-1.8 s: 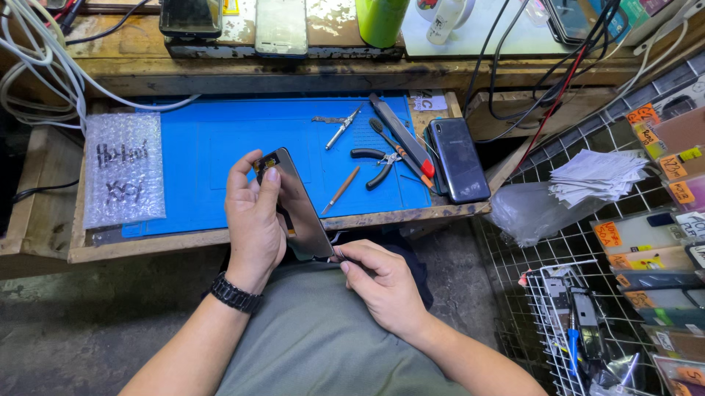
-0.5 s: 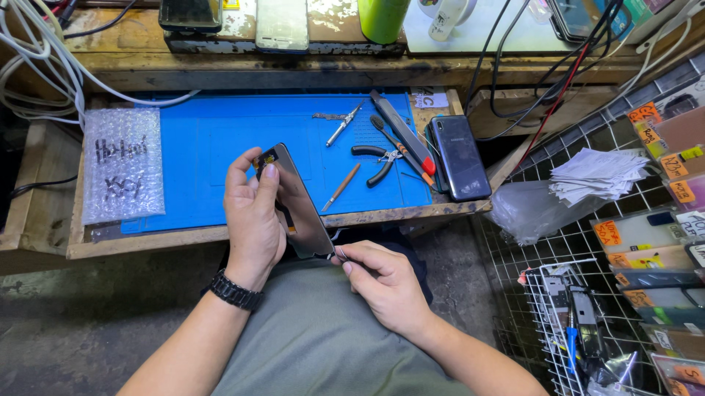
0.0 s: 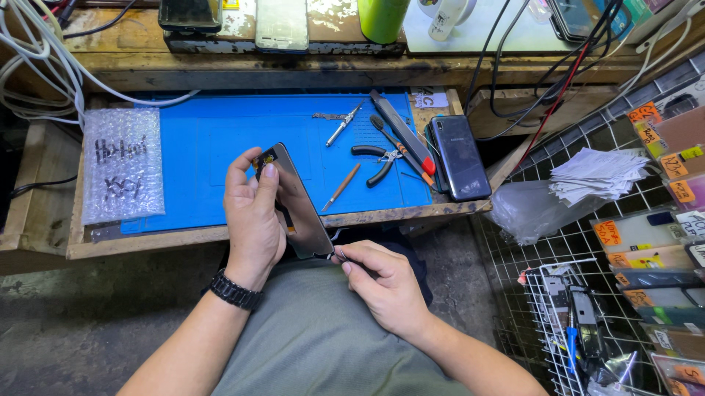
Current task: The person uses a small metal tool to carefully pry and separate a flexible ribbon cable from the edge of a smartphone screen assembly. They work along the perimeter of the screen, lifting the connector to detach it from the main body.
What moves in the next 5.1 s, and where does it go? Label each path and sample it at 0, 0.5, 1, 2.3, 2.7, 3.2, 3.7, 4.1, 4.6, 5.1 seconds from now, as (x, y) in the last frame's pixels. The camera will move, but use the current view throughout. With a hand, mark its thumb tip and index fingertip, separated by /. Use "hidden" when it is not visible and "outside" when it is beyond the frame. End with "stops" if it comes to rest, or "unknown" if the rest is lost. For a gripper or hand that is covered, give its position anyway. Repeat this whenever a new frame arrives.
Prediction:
smartphone screen assembly: (294, 202) (294, 203) (294, 204) (295, 203) (295, 204) (305, 211) (296, 205) stops
left hand: (271, 168)/(262, 149) (272, 169)/(262, 150) (274, 170)/(263, 149) (275, 170)/(265, 149) (274, 169)/(264, 150) (289, 179)/(278, 154) (275, 171)/(264, 151) stops

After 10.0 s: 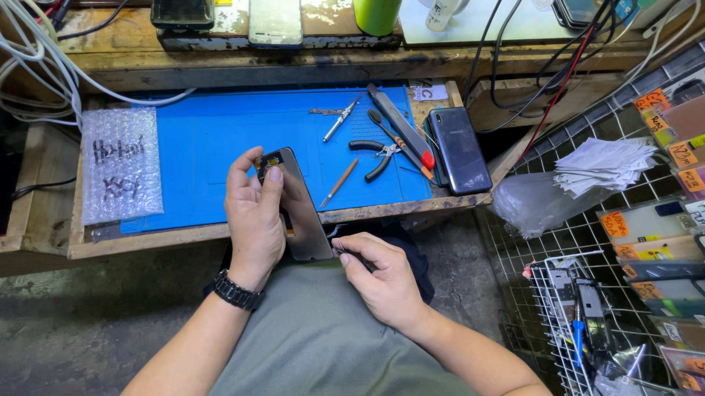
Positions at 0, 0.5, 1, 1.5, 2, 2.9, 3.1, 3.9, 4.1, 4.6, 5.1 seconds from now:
small metal pry tool: (348, 252) (348, 255) (355, 255) (347, 256) (344, 255) (343, 252) (342, 251) (339, 243) (339, 242) (334, 231) (331, 222)
right hand: (344, 259)/(335, 243) (344, 262)/(333, 247) (350, 261)/(340, 247) (345, 261)/(335, 247) (342, 261)/(329, 250) (338, 257)/(329, 243) (338, 256)/(329, 241) (334, 246)/(327, 231) (333, 244)/(325, 229) (331, 235)/(322, 218) (328, 225)/(319, 210)

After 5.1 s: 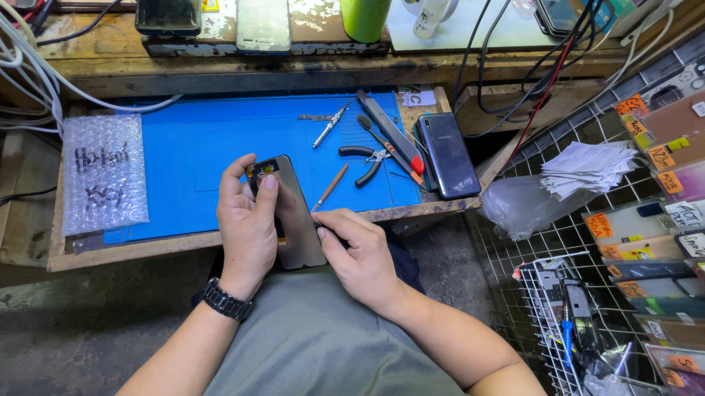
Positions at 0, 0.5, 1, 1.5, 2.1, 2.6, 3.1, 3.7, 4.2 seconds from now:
small metal pry tool: (326, 228) (323, 212) (320, 199) (320, 194) (322, 186) (329, 173) (334, 179) (339, 183) hidden
left hand: (272, 178)/(258, 155) (274, 180)/(262, 156) (278, 184)/(265, 158) (279, 184)/(266, 159) (279, 186)/(266, 159) (284, 188)/(268, 160) (288, 190)/(273, 161) (289, 188)/(273, 159) (286, 181)/(269, 153)
right hand: (323, 231)/(314, 216) (318, 214)/(311, 199) (316, 201)/(308, 186) (314, 195)/(307, 180) (317, 187)/(311, 171) (316, 176)/(313, 175) (314, 177)/(315, 184) (323, 183)/(326, 190) (336, 182)/(338, 192)

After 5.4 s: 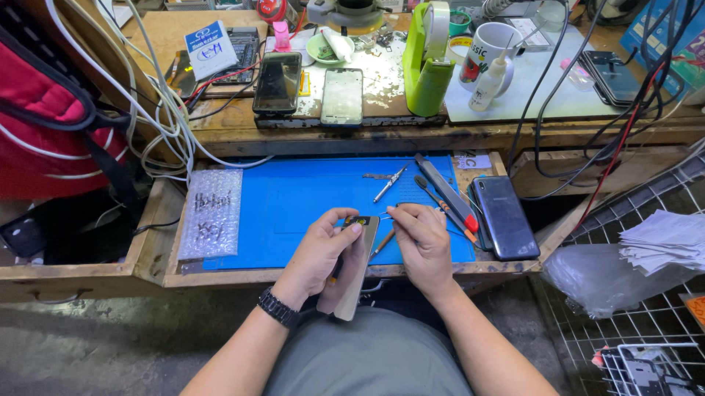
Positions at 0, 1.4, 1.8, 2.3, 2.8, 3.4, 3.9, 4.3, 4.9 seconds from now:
smartphone screen assembly: (350, 267) (339, 264) (339, 263) (341, 261) (342, 263) (342, 265) (333, 276) stops
small metal pry tool: (389, 218) (382, 217) (380, 213) (377, 211) (377, 214) (379, 214) (380, 234) (385, 238) (378, 237)
right hand: (394, 226)/(389, 211) (386, 226)/(381, 210) (384, 221)/(379, 206) (382, 219)/(376, 205) (377, 220)/(372, 207) (382, 223)/(376, 208) (386, 238)/(377, 223) (387, 241)/(381, 228) (383, 243)/(376, 230)

